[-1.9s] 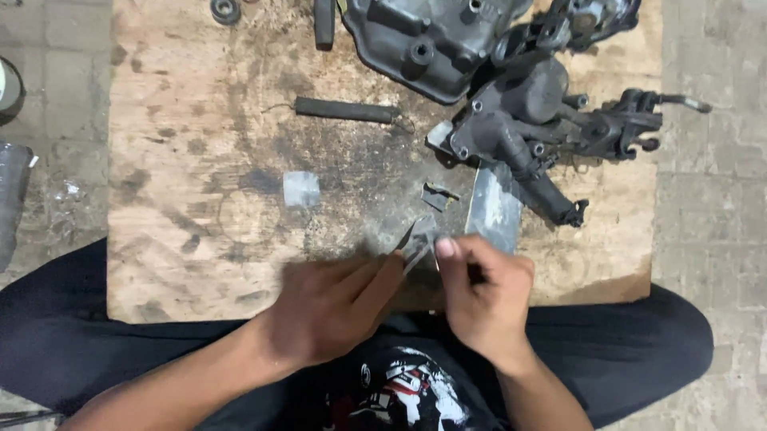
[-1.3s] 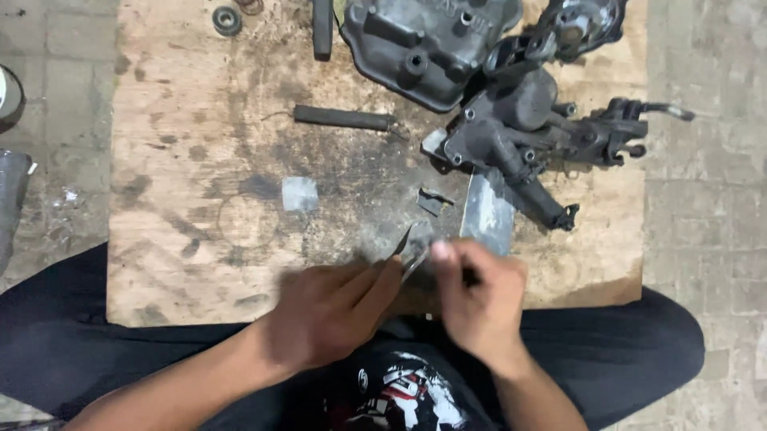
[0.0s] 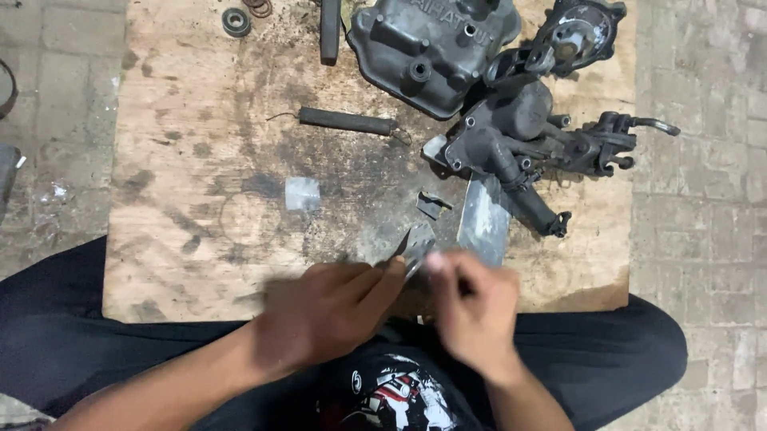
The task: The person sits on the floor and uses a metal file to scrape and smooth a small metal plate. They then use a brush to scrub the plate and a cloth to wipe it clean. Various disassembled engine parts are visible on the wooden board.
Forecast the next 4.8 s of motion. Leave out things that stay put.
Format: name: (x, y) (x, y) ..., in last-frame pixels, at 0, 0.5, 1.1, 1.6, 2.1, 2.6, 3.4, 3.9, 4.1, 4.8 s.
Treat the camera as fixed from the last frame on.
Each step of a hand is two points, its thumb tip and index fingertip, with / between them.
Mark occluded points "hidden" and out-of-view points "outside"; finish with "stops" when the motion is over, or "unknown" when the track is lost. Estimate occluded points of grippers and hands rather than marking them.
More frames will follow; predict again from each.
angled metal plate with holes: (407, 251) (379, 230) (389, 246) (371, 247) (359, 259) (367, 261) (366, 257) (368, 260) (368, 258) (349, 241)
folded dark sandpaper piece: (431, 205) (431, 205) (438, 197) (452, 224) (391, 235) (390, 226) (392, 226) (395, 226) (396, 226) hidden
thin silver scraper blade: (415, 267) (515, 198) hidden hidden (499, 232) stops
left hand: (382, 288)/(401, 264) (360, 252)/(366, 240) (358, 272)/(374, 240) (354, 278)/(348, 249) (360, 279)/(337, 262) (367, 298)/(344, 276) (363, 292)/(342, 274) (362, 297)/(347, 283) (363, 294)/(341, 269) (341, 266)/(335, 235)
right hand: (433, 264)/(420, 273) (524, 195)/(513, 209) (433, 205)/(429, 191) (445, 217)/(448, 205) (379, 289)/(389, 218) (380, 309)/(393, 212) (378, 304)/(395, 211) (364, 321)/(387, 207) (377, 302)/(397, 215) (385, 254)/(381, 220)

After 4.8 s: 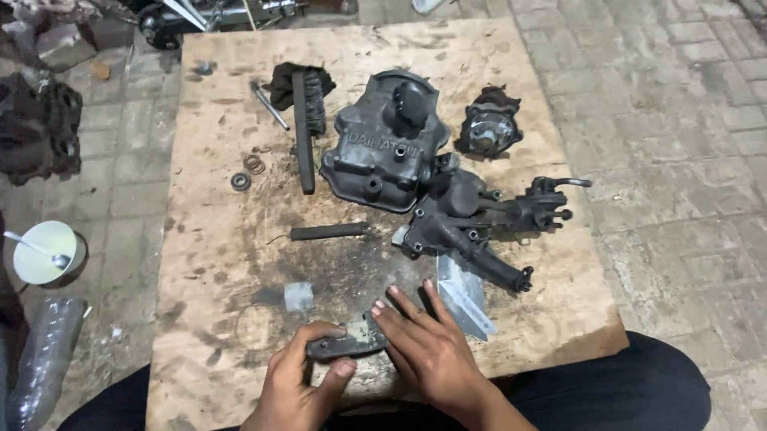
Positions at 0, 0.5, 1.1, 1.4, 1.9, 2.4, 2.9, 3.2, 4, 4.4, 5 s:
angled metal plate with holes: (352, 340) (349, 336) (357, 345) (358, 344) (358, 340) (356, 339) (348, 333) (348, 333) (350, 336) (356, 327) (351, 323)
folded dark sandpaper piece: hidden hidden hidden hidden hidden hidden hidden (375, 330) (372, 336) (365, 343) (362, 350)
left hand: (347, 363)/(341, 337) (357, 355)/(340, 329) (366, 370)/(344, 340) (370, 368)/(344, 339) (368, 366)/(340, 337) (364, 363)/(341, 334) (359, 353)/(335, 326) (357, 357)/(334, 328) (358, 361)/(339, 331) (350, 349)/(344, 335) (337, 335)/(325, 315)
right hand: (384, 346)/(375, 316) (373, 363)/(369, 317) (376, 347)/(375, 322) (369, 356)/(369, 332) (376, 342)/(379, 316) (376, 347)/(375, 327) (380, 345)/(372, 327) (393, 335)/(379, 325) (384, 339)/(375, 330) (372, 363)/(367, 338) (372, 369)/(376, 337)

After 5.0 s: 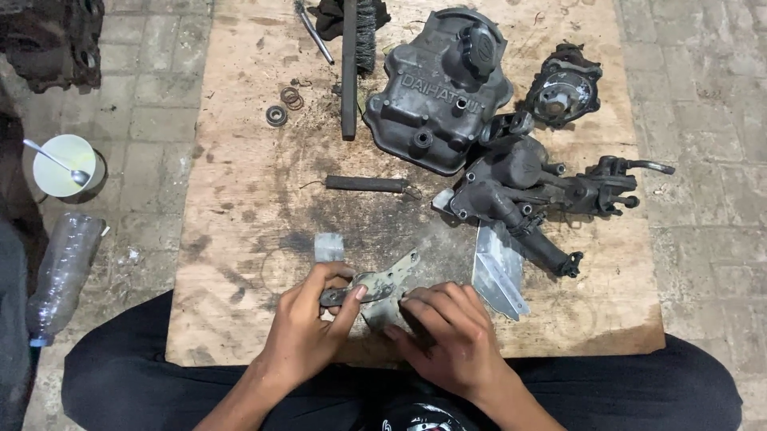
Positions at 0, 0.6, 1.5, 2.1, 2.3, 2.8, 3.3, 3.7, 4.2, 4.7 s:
angled metal plate with holes: (375, 285) (373, 289) (373, 283) (381, 310) (388, 313) (387, 322) (378, 327) (387, 325) stops
folded dark sandpaper piece: (383, 314) (385, 317) (405, 336) (444, 296) (434, 300) (408, 297) (404, 298) (414, 285) stops
left hand: (358, 295)/(349, 273) (353, 291)/(348, 279) (364, 291)/(347, 269) (361, 300)/(355, 280) (386, 349)/(375, 296) (389, 355)/(375, 308) (392, 356)/(375, 316) stops
right hand: (392, 334)/(401, 303) (391, 345)/(395, 302) (410, 355)/(418, 339) (444, 307)/(455, 295) (433, 310)/(438, 268) (401, 299)/(407, 296) (390, 300)/(403, 314) (410, 283)/(418, 293) (408, 281)/(424, 297) (401, 287)/(417, 300)

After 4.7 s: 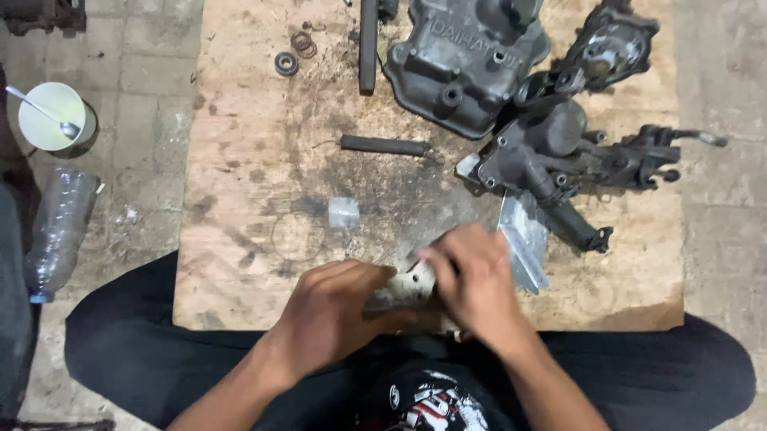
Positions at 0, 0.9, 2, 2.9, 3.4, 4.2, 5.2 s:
angled metal plate with holes: (403, 287) (403, 289) (389, 295) (409, 280) (404, 293) (398, 292) (411, 283)
folded dark sandpaper piece: (425, 253) (424, 252) (412, 273) (492, 246) (420, 268) (427, 270) (445, 256)
left hand: (413, 321)/(391, 283) (421, 322)/(397, 281) (409, 322)/(392, 301) (413, 300)/(400, 273) (409, 320)/(389, 295) (411, 316)/(387, 282) (409, 300)/(379, 289)
right hand: (417, 252)/(432, 266) (419, 246)/(440, 266) (407, 269)/(426, 296) (488, 223)/(498, 237) (418, 271)/(424, 275) (413, 282)/(421, 285) (439, 251)/(447, 262)

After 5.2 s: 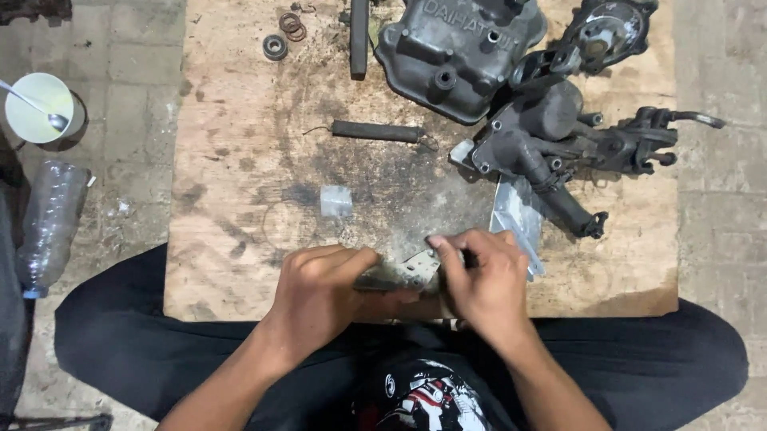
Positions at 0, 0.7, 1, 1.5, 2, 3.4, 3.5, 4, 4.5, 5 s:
angled metal plate with holes: (404, 273) (388, 280) (394, 277) (390, 276) (385, 283) (395, 279) (402, 278) stops
folded dark sandpaper piece: (439, 245) (426, 259) (424, 253) (423, 258) (416, 260) (413, 252) (435, 237) (433, 240) (424, 238) (424, 241)
left hand: (401, 290)/(371, 280) (399, 298)/(373, 287) (406, 306)/(374, 272) (411, 300)/(373, 275) (403, 305)/(373, 287) (401, 300)/(380, 268) (406, 304)/(380, 270) stops
right hand: (433, 241)/(441, 252) (410, 271)/(423, 280) (421, 250)/(437, 267) (408, 271)/(426, 282) (405, 272)/(408, 274) (407, 253)/(414, 266) (430, 238)/(437, 247) (428, 238)/(436, 245) (422, 234)/(434, 244) (418, 237)/(428, 245)

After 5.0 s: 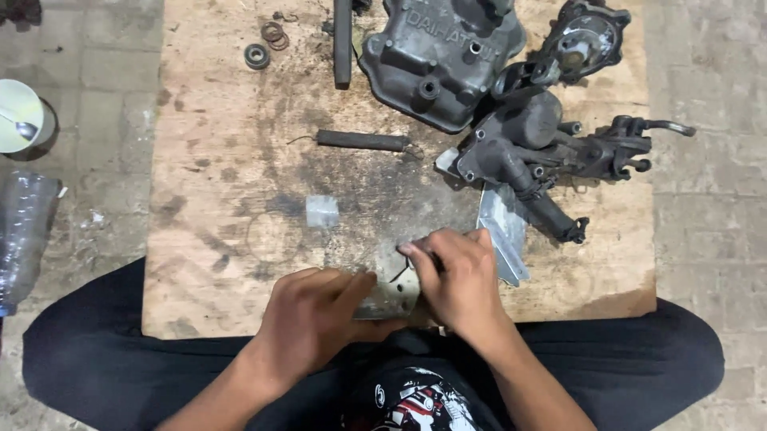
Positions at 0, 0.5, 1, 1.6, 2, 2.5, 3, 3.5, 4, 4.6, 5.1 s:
angled metal plate with holes: (389, 296) (388, 301) (386, 292) (385, 288) (374, 281) (375, 277) (374, 275) (371, 275) (370, 272) (357, 265) (357, 267)
folded dark sandpaper piece: (411, 253) (406, 254) (408, 259) hidden hidden hidden hidden hidden hidden (452, 248) (451, 247)
left hand: (398, 322)/(370, 291) (398, 324)/(372, 287) (394, 317)/(354, 304) (391, 316)/(365, 281) (381, 302)/(353, 266) (381, 295)/(353, 264) (380, 295)/(353, 262) (377, 293)/(353, 261) (383, 294)/(353, 264) (367, 283)/(341, 269) (370, 286)/(342, 269)
right hand: (404, 249)/(415, 257) (404, 247)/(418, 267) (408, 252)/(427, 286) (420, 266)/(429, 283) (440, 290)/(416, 239) (427, 291)/(408, 253) (424, 305)/(395, 273) (411, 291)/(398, 260) (436, 266)/(421, 240) (453, 255)/(457, 219) (453, 253)/(459, 219)

